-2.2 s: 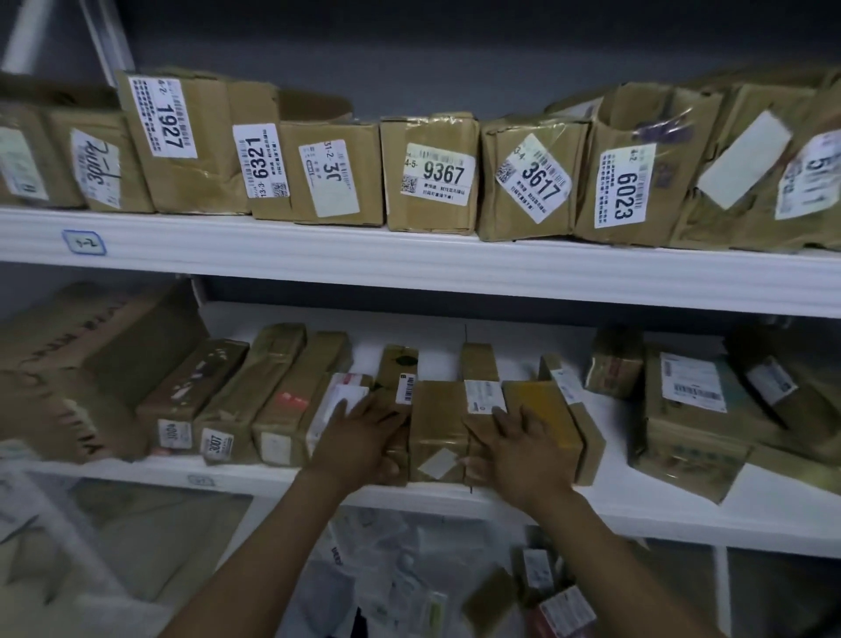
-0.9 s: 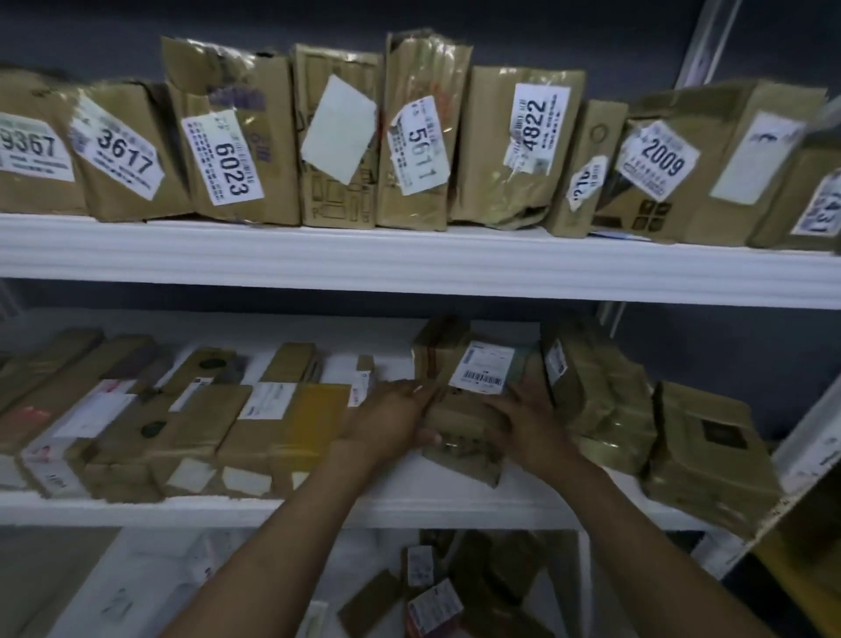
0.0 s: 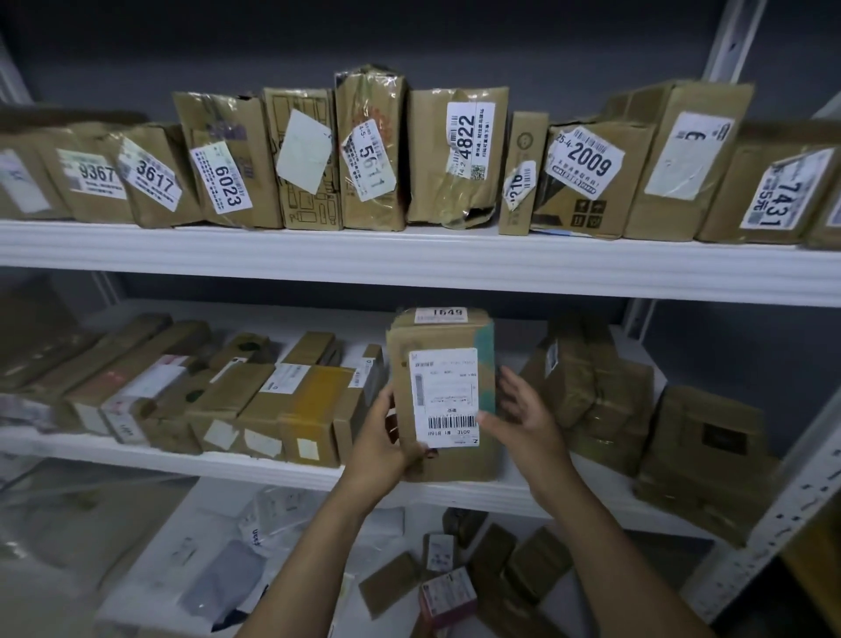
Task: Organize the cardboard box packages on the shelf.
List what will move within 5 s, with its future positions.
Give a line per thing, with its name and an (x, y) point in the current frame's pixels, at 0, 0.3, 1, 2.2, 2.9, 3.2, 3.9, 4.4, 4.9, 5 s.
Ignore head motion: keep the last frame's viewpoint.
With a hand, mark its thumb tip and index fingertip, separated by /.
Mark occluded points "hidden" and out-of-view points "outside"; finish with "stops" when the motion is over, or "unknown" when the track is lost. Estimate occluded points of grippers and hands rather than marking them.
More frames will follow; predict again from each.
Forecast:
teal-patterned cardboard box 1649: (443, 395) (443, 393) (421, 419) (396, 391) (393, 417) (404, 420) (412, 396) stops
left hand: (430, 443)/(410, 381) (408, 376)/(418, 372) (411, 452)/(400, 395) (384, 440)/(368, 369) (427, 381)/(420, 355) (451, 378)/(441, 344) (449, 379)/(443, 347) stops
right hand: (475, 414)/(498, 365) (483, 395)/(490, 361) (434, 445)/(450, 387) (411, 427)/(417, 380) (442, 398)/(447, 379) (457, 381)/(467, 345) (460, 357)/(457, 336) (450, 365)/(466, 338) stops

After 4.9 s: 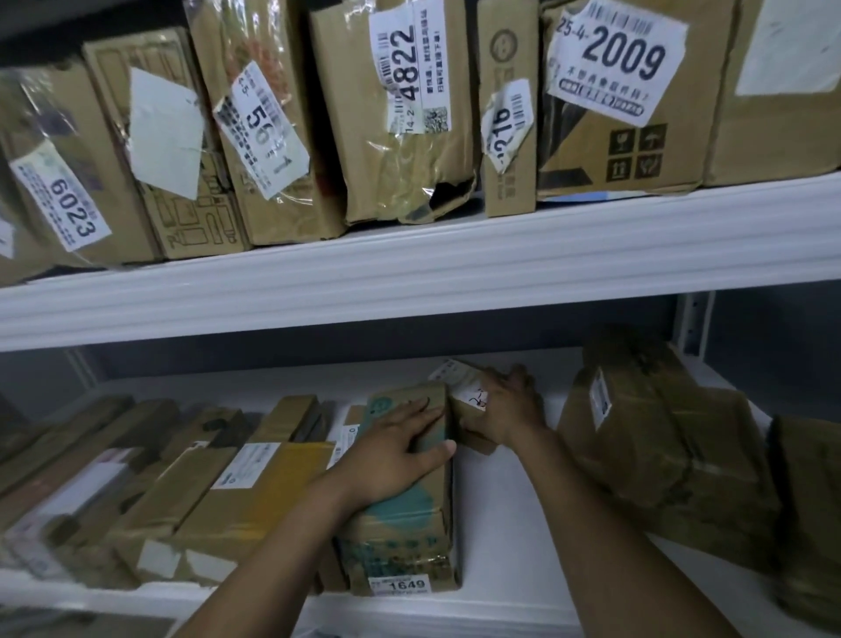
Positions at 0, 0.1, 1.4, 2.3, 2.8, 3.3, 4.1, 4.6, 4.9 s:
small box with red-printed tape: (470, 401) (473, 404) (540, 512) (566, 509) (496, 515) (485, 530) (522, 520) (549, 561) (549, 561)
long narrow cardboard box 9037: (647, 421) (647, 421) (647, 421) (647, 421) (647, 421) (647, 421) (640, 402) (636, 442) (724, 508)
left hand: (452, 444)/(441, 401) (452, 443)/(442, 402) (559, 540)/(478, 400) (543, 532)/(518, 462) (460, 543)/(434, 452) (448, 555)/(432, 452) (608, 536)/(563, 468) (726, 505)/(633, 453) outside/(685, 505)
right hand: (458, 421)/(483, 372) (457, 423)/(477, 378) (585, 594)/(604, 435) (588, 506)/(604, 453) (515, 538)/(503, 489) (497, 553)/(488, 501) (634, 468)/(674, 416) (780, 534)/(757, 495) (804, 515)/(792, 443)

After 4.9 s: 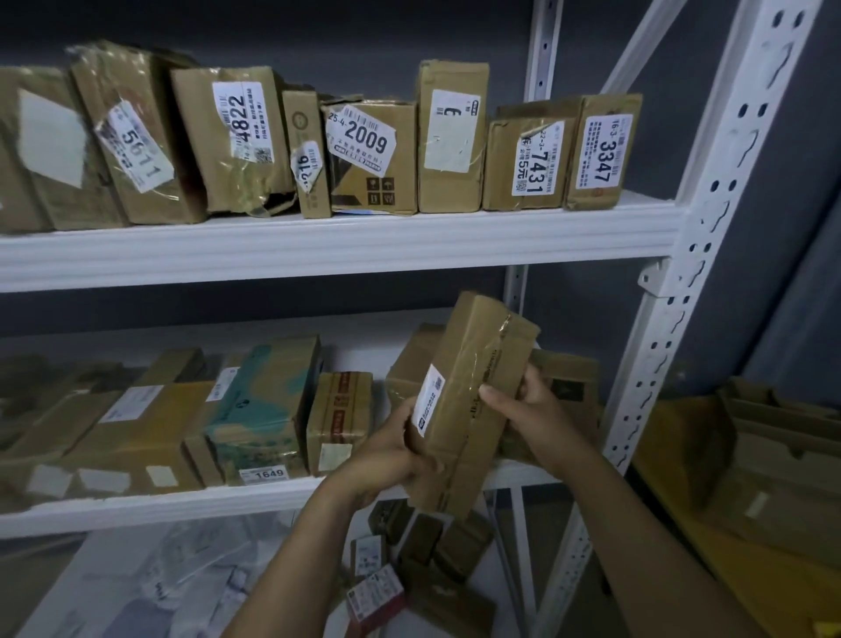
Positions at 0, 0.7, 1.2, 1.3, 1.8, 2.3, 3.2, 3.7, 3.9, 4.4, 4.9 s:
long narrow cardboard box 9037: (470, 401) (458, 399) (475, 396) (469, 401) (412, 412) (397, 398) (393, 394) (391, 415) stops
large square taped cardboard box: (415, 366) (415, 366) (415, 366) (415, 366) (415, 366) (415, 366) (415, 366) (523, 307) (529, 315) (532, 302) (579, 265)
left hand: (450, 466)/(438, 397) (451, 440)/(429, 348) (489, 445)/(454, 352) (485, 444)/(449, 356) (414, 440)/(402, 389) (340, 428)/(363, 398) (418, 402)/(409, 379) (459, 371)/(450, 366) (441, 376)/(446, 371) (438, 387)/(432, 357) (478, 384)/(432, 320)
right hand: (476, 390)/(489, 357) (471, 412)/(497, 351) (474, 434)/(516, 383) (473, 434)/(499, 386) (420, 452)/(420, 401) (410, 446)/(407, 402) (479, 397)/(486, 379) (522, 396)/(523, 366) (517, 388)/(526, 377) (494, 377)/(494, 342) (486, 349)/(481, 317)

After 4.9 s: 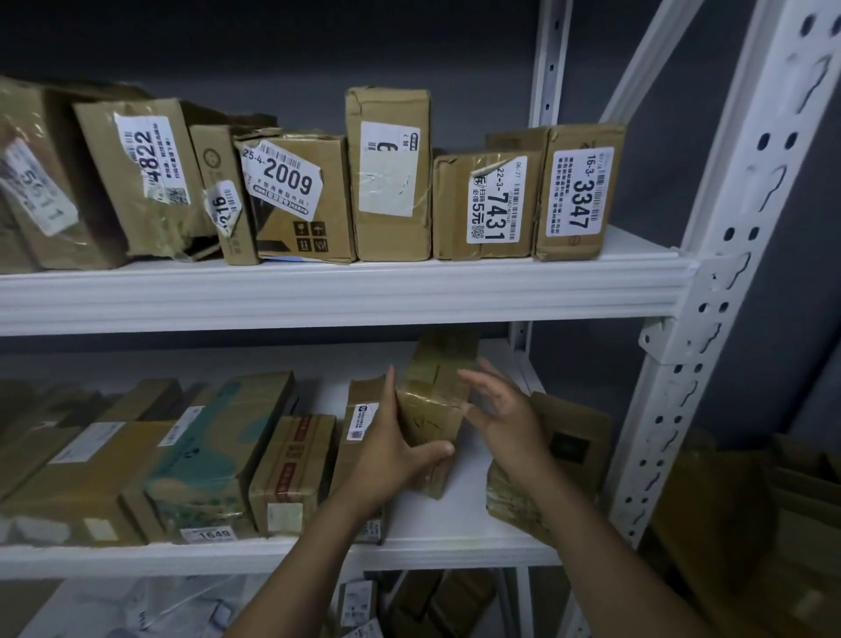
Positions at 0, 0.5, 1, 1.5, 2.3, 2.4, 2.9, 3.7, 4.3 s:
large square taped cardboard box: (434, 405) (428, 409) (320, 512) outside hidden hidden outside (427, 457) (399, 447)
left hand: (448, 447)/(402, 368) (435, 422)/(376, 372) (219, 491)/(185, 445) (144, 613)/(107, 531) unknown
right hand: (461, 406)/(455, 369) (462, 421)/(460, 392) (449, 462)/(482, 413) outside unknown

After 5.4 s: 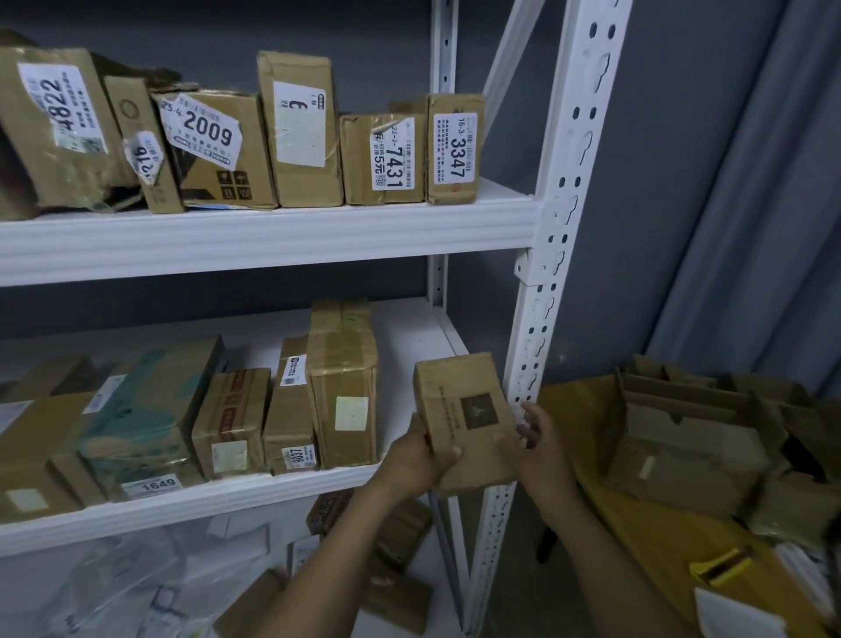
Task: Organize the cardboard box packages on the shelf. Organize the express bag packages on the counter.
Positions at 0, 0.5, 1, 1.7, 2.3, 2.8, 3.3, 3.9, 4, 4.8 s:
cardboard box with black square logo: (465, 421) (467, 409) (473, 405) (441, 397) (404, 388) (393, 411) (289, 496) hidden hidden hidden
left hand: (469, 448)/(446, 415) (450, 432)/(427, 400) (445, 402)/(438, 359) (374, 396)/(372, 343) (345, 406)/(339, 342) (280, 454)/(259, 386) outside outside outside outside
right hand: (493, 434)/(510, 405) (512, 411)/(508, 384) (485, 429)/(513, 365) (449, 427)/(446, 377) (414, 416)/(407, 371) (391, 434)/(387, 400) outside outside outside outside

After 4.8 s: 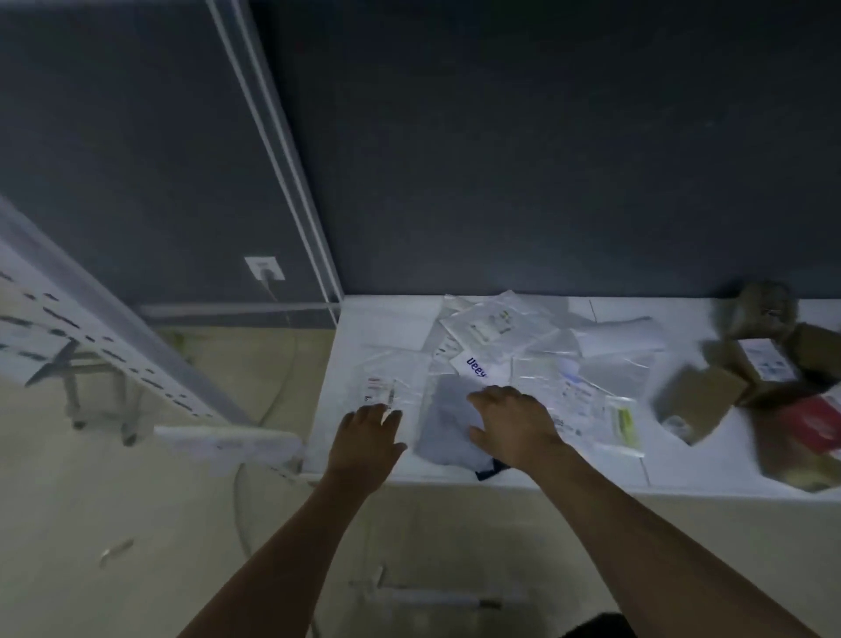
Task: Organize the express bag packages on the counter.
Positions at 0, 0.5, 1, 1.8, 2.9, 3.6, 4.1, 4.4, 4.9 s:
clear bag with red-marked label: (382, 392) (381, 404) (382, 407) (358, 434) (359, 444) stops
gray-blue mailer bag: (453, 421) (464, 424) (467, 422) (482, 425) (506, 453) stops
clear bag labeled 3002: hidden hidden hidden (430, 399) (445, 417) (390, 435) (395, 442) stops
small white padded mailer: hidden (522, 432) (522, 432) (522, 432) hidden (506, 391) (463, 396) (462, 392) (459, 407)
left hand: (396, 487)/(391, 441) (381, 430)/(359, 407) (356, 437)/(341, 408) (428, 437)/(414, 416) (423, 414)/(416, 402) (389, 430)/(394, 411) (481, 423)/(482, 421) (446, 410)/(446, 403) (420, 419)/(428, 407)
right hand: (467, 423)/(473, 397) (431, 461)/(434, 442) (428, 460)/(437, 445) (462, 463)/(467, 437) (456, 423)/(467, 393) (482, 439)/(494, 408) (489, 441)/(482, 430) (503, 443)/(510, 438) (498, 398)/(481, 407)

